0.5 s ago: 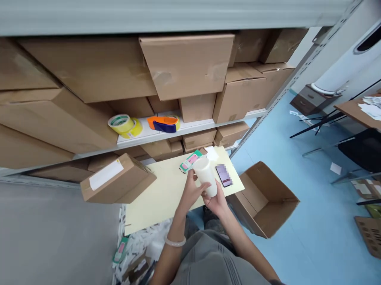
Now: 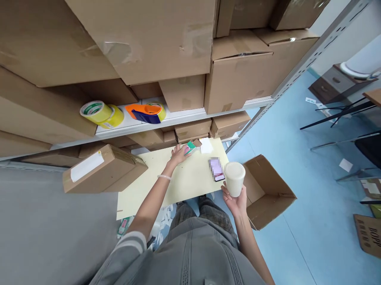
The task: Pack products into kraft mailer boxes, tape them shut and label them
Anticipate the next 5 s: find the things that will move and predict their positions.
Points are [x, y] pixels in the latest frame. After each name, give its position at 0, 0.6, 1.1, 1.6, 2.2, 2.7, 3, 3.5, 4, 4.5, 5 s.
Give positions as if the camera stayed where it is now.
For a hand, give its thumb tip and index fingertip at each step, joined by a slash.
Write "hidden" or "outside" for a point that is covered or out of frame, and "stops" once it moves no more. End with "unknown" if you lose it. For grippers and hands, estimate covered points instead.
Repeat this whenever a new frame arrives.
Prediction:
white cylindrical bottle: [235, 179] [250, 180] [191, 163] [177, 174] [183, 176] [180, 176] [178, 177] [186, 176] [188, 176] [175, 169] [171, 171]
green and white product box: [189, 149] [181, 154] [175, 165] [167, 168] [171, 169] [180, 175] [176, 176] [171, 165] [170, 162] [177, 169] [174, 166]
left hand: [190, 155]/[187, 146] [191, 153]/[190, 143] [173, 176]/[169, 166] [161, 171]/[163, 168] [156, 164]/[165, 164] [173, 176]/[172, 169] [161, 176]/[163, 167] [158, 173]/[165, 165] [168, 171]/[170, 159] [172, 173]/[176, 171] [169, 175]/[165, 167]
right hand: [237, 182]/[232, 182] [256, 183]/[250, 182] [201, 161]/[203, 162] [186, 173]/[189, 174] [192, 177]/[193, 178] [190, 177]/[191, 178] [188, 177]/[190, 178] [196, 178]/[196, 179] [199, 178]/[199, 179] [184, 167]/[191, 169] [173, 170]/[179, 163]

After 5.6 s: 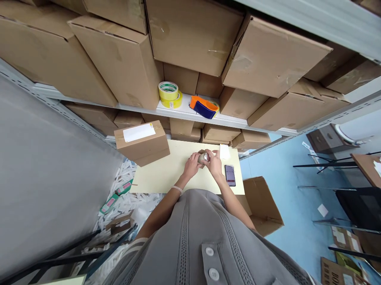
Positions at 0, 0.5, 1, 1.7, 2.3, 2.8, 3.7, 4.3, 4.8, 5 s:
green and white product box: [201, 159] [198, 159] [201, 159] [202, 159] [198, 161] [196, 162] [195, 160] [196, 158] [195, 160] [194, 161]
left hand: [200, 165]/[201, 156] [196, 165]/[199, 157] [197, 171]/[200, 157] [200, 163]/[202, 157] [197, 169]/[198, 158] [197, 168]/[197, 157] [195, 166]/[195, 156] [194, 161]/[194, 155] [194, 167]/[192, 158] [187, 169]/[182, 162]
right hand: [204, 160]/[205, 151] [197, 163]/[200, 154] [218, 167]/[220, 164] [209, 161]/[210, 153] [196, 162]/[199, 154] [196, 162]/[198, 155] [192, 160]/[195, 152] stops

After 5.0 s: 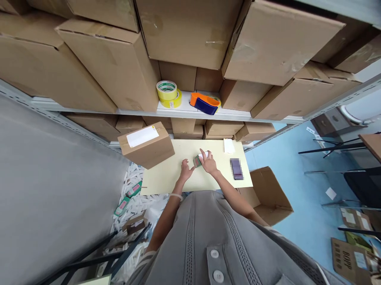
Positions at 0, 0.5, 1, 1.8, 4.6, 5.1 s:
left hand: [194, 167]/[188, 161] [176, 175]/[170, 170] [133, 190]/[114, 186] outside unknown
right hand: [200, 157]/[201, 150] [211, 163]/[213, 154] [211, 161]/[210, 152] [149, 213]/[138, 195] unknown

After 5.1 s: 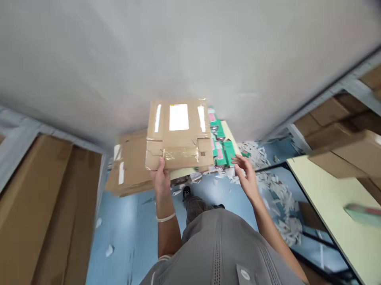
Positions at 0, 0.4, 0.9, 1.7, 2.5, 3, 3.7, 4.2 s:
green and white product box: [363, 215] [363, 215] [363, 215] [363, 215] [370, 211] outside outside outside
kraft mailer box with torn labels: [179, 135] [320, 166] outside outside outside outside outside outside
left hand: [161, 157]/[155, 152] [271, 164]/[267, 154] [337, 175]/[323, 166] [359, 183]/[351, 173] [355, 179]/[348, 179] [352, 179]/[346, 179] [358, 179]/[348, 179] [374, 193]/[361, 194]
right hand: [236, 166]/[236, 156] [346, 203]/[332, 191] outside outside outside outside outside outside

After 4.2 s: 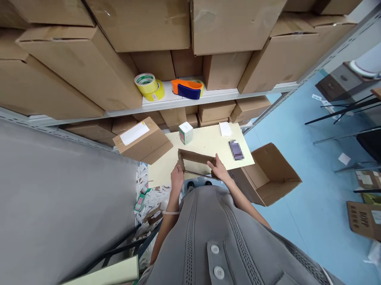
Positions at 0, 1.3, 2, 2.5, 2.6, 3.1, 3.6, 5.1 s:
kraft mailer box with torn labels: [197, 164] [195, 160] [191, 163] [193, 162] [193, 162] [192, 161] [190, 159] [194, 165]
orange and blue tape dispenser: [188, 89] [188, 89] [188, 89] [188, 89] [188, 89] [188, 89] [185, 89] [208, 149]
left hand: [178, 165]/[181, 164] [192, 172]/[184, 162] [184, 167]/[172, 160] unknown
right hand: [209, 161]/[216, 154] [208, 157]/[209, 151] [202, 152]/[205, 139] [199, 166]/[197, 155] [199, 166]/[197, 155] [199, 163]/[197, 154] [188, 89]/[190, 82] [211, 136]/[219, 146]

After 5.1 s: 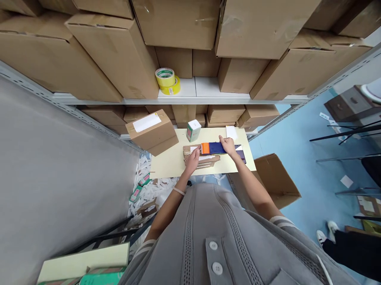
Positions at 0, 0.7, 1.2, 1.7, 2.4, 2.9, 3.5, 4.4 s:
kraft mailer box with torn labels: [201, 157] [201, 157] [201, 157] [199, 163] [200, 164] [203, 164] [195, 163] [197, 158]
orange and blue tape dispenser: [214, 148] [213, 150] [210, 150] [208, 154] [207, 153] [206, 152] [229, 145] [217, 148]
right hand: [219, 135]/[225, 146] [217, 137]/[221, 149] [214, 140]/[218, 148] [210, 143]/[215, 152] [210, 143]/[213, 151] [210, 143]/[213, 151] [232, 136]/[236, 143] [217, 141]/[219, 144]

